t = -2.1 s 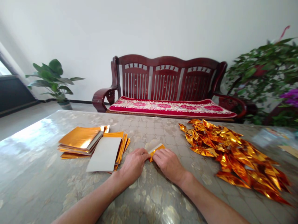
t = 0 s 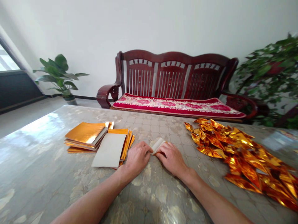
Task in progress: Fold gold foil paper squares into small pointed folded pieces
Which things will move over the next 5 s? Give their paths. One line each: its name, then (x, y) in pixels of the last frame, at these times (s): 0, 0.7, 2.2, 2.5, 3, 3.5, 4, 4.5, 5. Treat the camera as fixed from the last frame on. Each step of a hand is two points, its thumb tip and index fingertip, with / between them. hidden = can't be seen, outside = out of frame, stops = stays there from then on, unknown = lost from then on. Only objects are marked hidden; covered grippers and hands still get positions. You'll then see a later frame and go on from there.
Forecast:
left hand: (148, 152)/(152, 152) (147, 154)/(152, 155) (150, 152)/(149, 154) (152, 152)/(153, 154) (152, 156)/(154, 158) (151, 158)/(153, 159) (153, 160)/(153, 160) (150, 161)/(151, 160) (152, 160)/(156, 159)
right hand: (157, 152)/(158, 155) (158, 152)/(160, 155) (159, 152)/(160, 154) (159, 152)/(159, 154) (162, 155)/(162, 154) (163, 151)/(164, 155) (161, 152)/(156, 155) (162, 154)/(158, 157) (163, 156)/(157, 159)

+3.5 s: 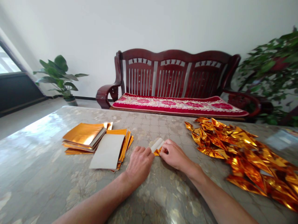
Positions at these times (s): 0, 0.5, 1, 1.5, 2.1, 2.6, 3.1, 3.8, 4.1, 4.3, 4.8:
folded gold foil paper: (156, 149) (156, 149) (156, 149) (157, 148) (158, 153) (159, 156) (161, 160) (162, 163) (162, 167) stops
left hand: (150, 158)/(152, 160) (152, 161)/(152, 161) (149, 162)/(150, 161) (151, 161)/(155, 160) (158, 162)/(160, 158) (160, 166)/(161, 161) (162, 169)/(162, 166) (162, 170)/(161, 159) (161, 171)/(160, 159) stops
right hand: (163, 152)/(163, 156) (160, 153)/(155, 156) (161, 154)/(157, 158) (162, 157)/(156, 160) (162, 145)/(159, 145) (162, 147)/(160, 144) (163, 148)/(162, 149) (161, 151)/(161, 151) (162, 151)/(159, 153) (162, 152)/(158, 153) (161, 154)/(158, 157)

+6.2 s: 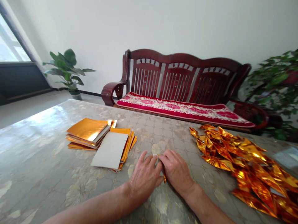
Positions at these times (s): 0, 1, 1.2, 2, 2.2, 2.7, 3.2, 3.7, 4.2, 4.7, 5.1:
folded gold foil paper: (164, 174) (163, 172) (163, 171) (164, 169) (164, 168) (163, 167) (163, 169) (164, 167) (163, 167) (162, 168) (162, 164)
left hand: (162, 176)/(162, 165) (162, 176)/(161, 164) (162, 176)/(161, 165) (163, 176)/(162, 163) (163, 176)/(162, 163) (162, 175)/(161, 167) (162, 176)/(161, 167) (162, 176)/(160, 169) (168, 181)/(163, 169) (164, 174)/(161, 165) (162, 173)/(162, 163)
right hand: (162, 159)/(161, 162) (165, 162)/(160, 165) (165, 162)/(160, 165) (167, 161)/(162, 167) (168, 161)/(161, 166) (167, 159)/(159, 163) (165, 159)/(160, 163) (170, 158)/(160, 153) (170, 171)/(168, 168) (170, 168)/(165, 169) (171, 169)/(165, 171)

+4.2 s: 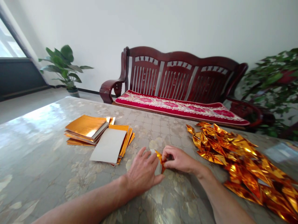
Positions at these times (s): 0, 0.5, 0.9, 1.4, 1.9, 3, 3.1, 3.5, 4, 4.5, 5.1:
left hand: (164, 175)/(160, 163) (160, 168)/(158, 159) (158, 167)/(159, 158) (156, 161)/(158, 157) (155, 160)/(158, 157) (153, 160)/(151, 145) (151, 161)/(150, 147) (152, 163)/(148, 153) (151, 160)/(147, 158) (151, 156)/(148, 157) (149, 164)/(148, 166)
right hand: (166, 165)/(164, 162) (166, 163)/(162, 163) (167, 163)/(162, 165) (164, 158)/(162, 158) (161, 161)/(163, 159) (163, 158)/(156, 145) (164, 159)/(157, 146) (163, 160)/(162, 154) (161, 157)/(162, 156) (161, 155)/(162, 157) (162, 156)/(162, 161)

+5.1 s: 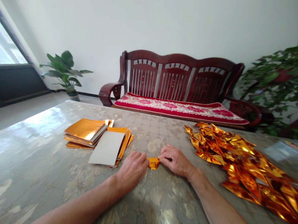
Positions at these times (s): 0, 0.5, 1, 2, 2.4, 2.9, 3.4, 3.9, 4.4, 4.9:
folded gold foil paper: (154, 163) (153, 163) (153, 162) (153, 158) (153, 156) (153, 157) (153, 154) (139, 160) (134, 164) (135, 165)
left hand: (147, 166)/(146, 168) (148, 162)/(146, 156) (148, 158)/(145, 161) (152, 157)/(150, 160) (150, 156)/(149, 161) (150, 156)/(153, 158) (147, 152)/(148, 155) (146, 146)/(148, 143) (147, 153)/(148, 151) (151, 155)/(148, 158)
right hand: (160, 158)/(159, 162) (160, 161)/(162, 160) (160, 160)/(156, 155) (156, 156)/(159, 162) (157, 157)/(158, 158) (160, 155)/(160, 159) (161, 153)/(158, 155) (156, 163)/(151, 163) (151, 154)/(148, 150) (151, 155)/(147, 155)

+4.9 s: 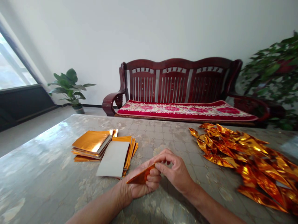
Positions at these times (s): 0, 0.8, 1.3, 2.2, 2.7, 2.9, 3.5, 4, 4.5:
folded gold foil paper: (142, 175) (157, 165) (155, 165) (157, 171) (158, 172) (158, 173) (158, 174) (157, 173) (158, 167)
left hand: (157, 164)/(155, 167) (158, 158)/(160, 162) (157, 157)/(158, 160) (158, 158)/(159, 161) (159, 159)/(160, 164) (159, 159)/(160, 164) (160, 160)/(162, 164) (159, 161)/(160, 165) (159, 158)/(159, 162)
right hand: (157, 163)/(154, 164) (165, 156)/(164, 160) (160, 157)/(161, 156) (162, 157)/(160, 160) (161, 156)/(163, 161) (159, 157)/(161, 160) (162, 157)/(161, 160) (160, 157)/(161, 161) (161, 155)/(162, 161)

